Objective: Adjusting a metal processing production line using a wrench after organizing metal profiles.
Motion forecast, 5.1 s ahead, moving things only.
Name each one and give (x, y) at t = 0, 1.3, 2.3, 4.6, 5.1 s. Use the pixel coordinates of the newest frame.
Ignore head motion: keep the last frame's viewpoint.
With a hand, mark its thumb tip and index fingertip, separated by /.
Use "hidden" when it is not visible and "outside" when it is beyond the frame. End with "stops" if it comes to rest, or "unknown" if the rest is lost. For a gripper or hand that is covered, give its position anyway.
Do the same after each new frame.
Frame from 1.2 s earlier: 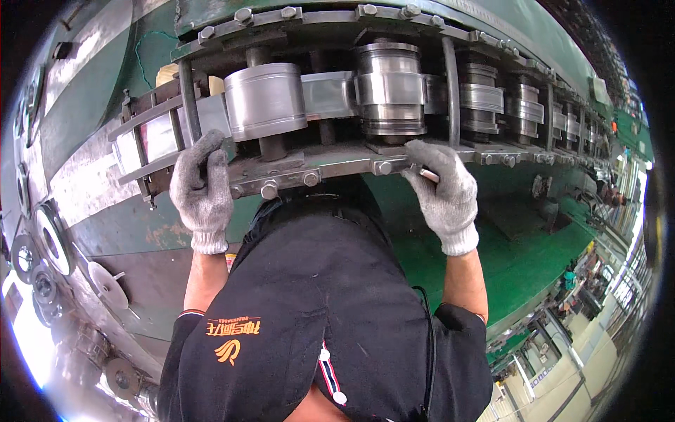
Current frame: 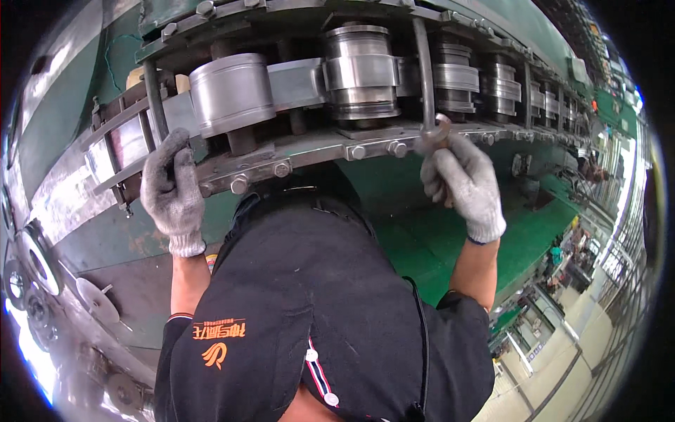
steel open-end wrench: (441, 158) outside (394, 34) hidden (612, 244)
left hand: (182, 152)/(177, 137) (186, 148)/(180, 134) (186, 147)/(181, 134) (605, 161)/(620, 118) (560, 42)/outside
right hand: (434, 156)/(423, 142) (379, 7)/outside (387, 24)/(371, 35) unknown

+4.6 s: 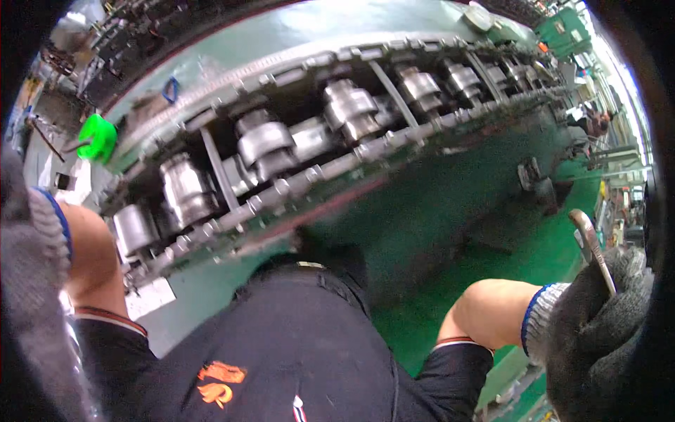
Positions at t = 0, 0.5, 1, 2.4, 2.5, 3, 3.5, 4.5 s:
steel open-end wrench: hidden (608, 169) (567, 131) (311, 208) (309, 211) (303, 220) (306, 222) hidden
left hand: (121, 150)/(124, 80) (100, 138)/(97, 104) (102, 119)/(97, 86) (167, 246)/(169, 240) (164, 245)/(167, 241) (159, 248)/(164, 247) (161, 248)/(166, 249) (149, 203)/(159, 199)

